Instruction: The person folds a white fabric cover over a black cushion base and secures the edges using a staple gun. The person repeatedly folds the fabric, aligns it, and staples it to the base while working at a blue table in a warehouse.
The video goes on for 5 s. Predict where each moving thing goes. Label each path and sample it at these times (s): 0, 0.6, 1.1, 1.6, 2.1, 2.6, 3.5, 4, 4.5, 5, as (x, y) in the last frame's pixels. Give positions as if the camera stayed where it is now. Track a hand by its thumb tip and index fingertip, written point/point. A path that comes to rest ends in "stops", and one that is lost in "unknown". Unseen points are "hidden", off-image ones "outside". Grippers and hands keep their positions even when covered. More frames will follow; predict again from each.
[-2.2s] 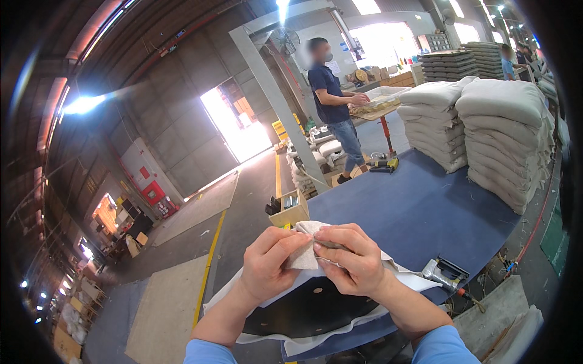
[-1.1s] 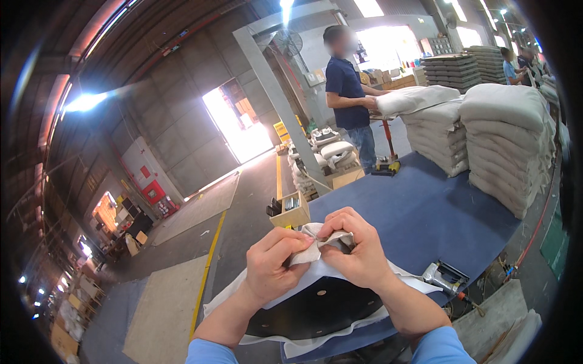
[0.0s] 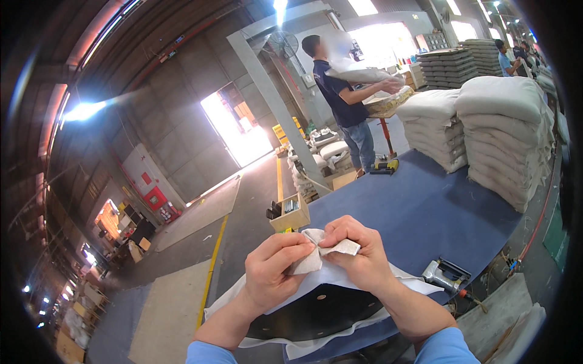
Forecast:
left hand: (312, 260)/(312, 247) (303, 270)/(316, 256) (302, 272)/(316, 258) (297, 269)/(309, 255) (301, 241)/(317, 231) (311, 240)/(323, 233) (308, 235)/(321, 235) (310, 240)/(318, 238) (312, 239)/(316, 238) (314, 249)/(317, 236)
right hand: (325, 257)/(324, 247) (329, 264)/(327, 257) (331, 266)/(328, 264) (328, 264)/(334, 270) (325, 260)/(333, 267) (325, 261)/(332, 269) (322, 262)/(329, 268) (322, 264)/(326, 269) (321, 266)/(324, 269) (331, 273)/(321, 272)

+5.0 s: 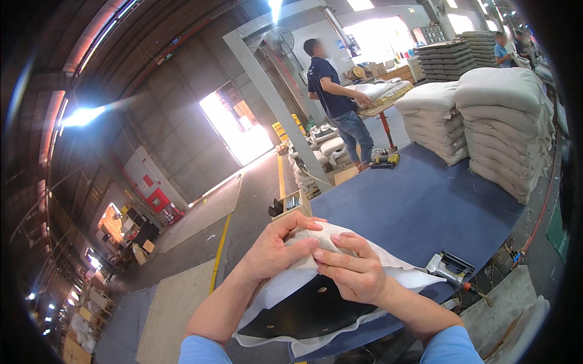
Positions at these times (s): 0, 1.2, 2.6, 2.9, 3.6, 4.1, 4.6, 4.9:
silver pneumatic staple gun: (448, 268) (467, 238) (445, 265) stops
left hand: (314, 245)/(317, 233) (328, 254)/(327, 234) (307, 264)/(307, 234) (288, 237)/(300, 230) (293, 226)/(295, 231) (302, 235)/(304, 227) (299, 235)/(302, 230) (297, 234)/(301, 228)
right hand: (333, 269)/(323, 269) (460, 247)/(465, 229) (334, 231)/(329, 227) (326, 227)/(322, 221) (315, 230)/(314, 223) (315, 233)/(312, 226) (313, 238)/(309, 230) (308, 235)/(306, 230)

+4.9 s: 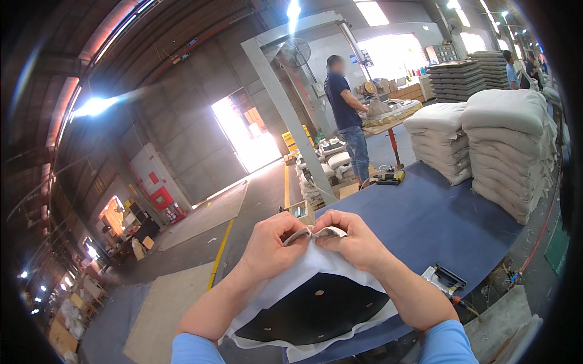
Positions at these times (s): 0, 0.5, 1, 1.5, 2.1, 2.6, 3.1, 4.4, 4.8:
black cushion base with white fabric cover: (312, 295) (314, 292) (317, 287) (317, 285) (316, 286) (319, 285) (320, 282) (318, 284) (331, 289)
right hand: (315, 240)/(313, 235) (314, 236)/(315, 232) (324, 233)/(323, 226) (326, 236)/(322, 228) (330, 244)/(321, 231) (336, 246)/(326, 231) (333, 246)/(329, 234) (329, 248)/(329, 244) (333, 257)/(328, 252)

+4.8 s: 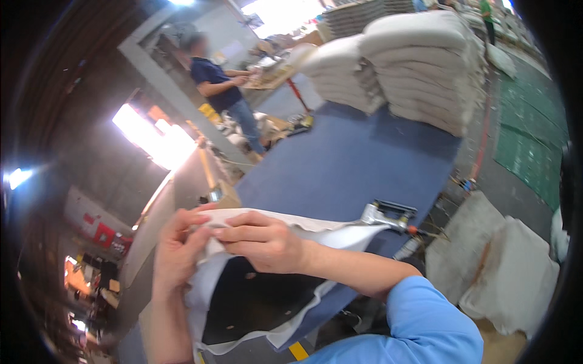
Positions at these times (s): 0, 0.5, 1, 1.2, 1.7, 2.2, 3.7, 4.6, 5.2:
black cushion base with white fabric cover: (255, 282) (242, 288) (243, 292) (246, 292) (249, 296) (253, 292) (279, 276) (243, 278) (280, 283)
silver pneumatic staple gun: (387, 217) (389, 211) (393, 198) (345, 234) (295, 264) (300, 253) (390, 218) stops
left hand: (208, 231)/(208, 220) (225, 236)/(221, 221) (240, 236)/(235, 219) (246, 234)/(240, 216) (252, 235)/(245, 213) (259, 230)/(249, 206) (183, 349)/(157, 293) (218, 263)/(197, 232) (289, 245)/(267, 202)
right hand: (243, 246)/(231, 245) (387, 222)/(386, 212) (384, 208)/(381, 184) (340, 257)/(335, 182) (291, 279)/(291, 209) (294, 267)/(293, 207) (334, 219)/(320, 176) (325, 250)/(324, 243) (335, 212)/(325, 184)

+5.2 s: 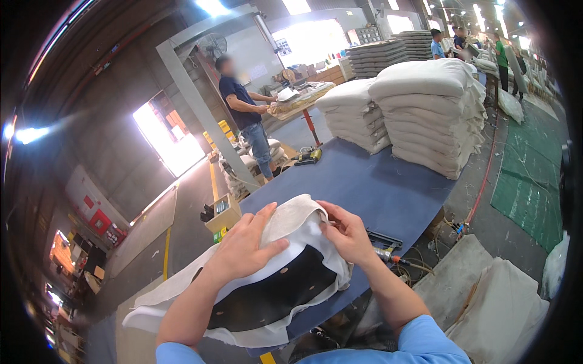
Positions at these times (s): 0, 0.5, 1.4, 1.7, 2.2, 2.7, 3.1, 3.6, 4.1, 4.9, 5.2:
black cushion base with white fabric cover: (269, 276) (259, 276) (249, 266) (252, 266) (252, 268) (253, 269) (253, 269) (252, 269) (253, 270) (284, 258) (286, 252)
left hand: (281, 243)/(269, 209) (267, 203)/(274, 191) (261, 193)/(266, 190) (251, 181)/(260, 182) (267, 193)/(271, 191) (259, 180)/(267, 179) (259, 178)/(268, 178) (261, 178)/(270, 179) (264, 180)/(272, 179) (258, 180)/(265, 178) (261, 176)/(269, 177)
right hand: (321, 225)/(317, 202) (302, 206)/(299, 201) (292, 184)/(286, 191) (286, 185)/(281, 186) (279, 188)/(277, 180) (287, 188)/(281, 185) (293, 187)/(282, 188) (290, 188)/(279, 188) (294, 188)/(282, 191) (291, 195)/(282, 196) (281, 187)/(283, 191)

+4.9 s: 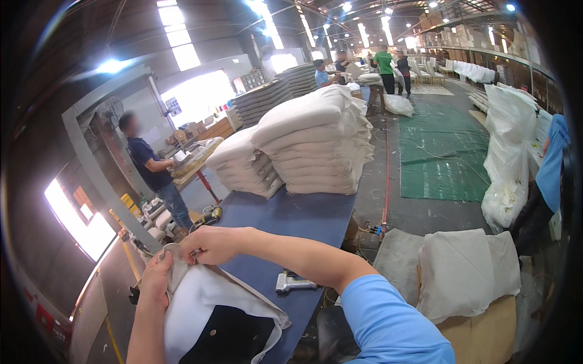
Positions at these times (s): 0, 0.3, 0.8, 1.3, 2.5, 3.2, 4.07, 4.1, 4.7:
black cushion base with white fabric cover: (217, 317) (218, 311) (216, 308) (217, 307) (200, 331) (195, 332) stops
left hand: (169, 252)/(175, 248) (171, 247)/(178, 246) (170, 239)/(177, 240) (190, 255)/(189, 246) (193, 262)/(195, 256) (181, 272)/(183, 266) (180, 305)/(188, 288) (181, 305)/(188, 288) (183, 297)/(186, 285)
right hand: (201, 259)/(194, 262) (191, 254)/(194, 257) (193, 259)/(191, 252) (192, 255)/(193, 251) (206, 260)/(203, 254) (198, 266)/(198, 264) (204, 293)/(202, 287) (204, 293)/(202, 287) (204, 284)/(201, 283)

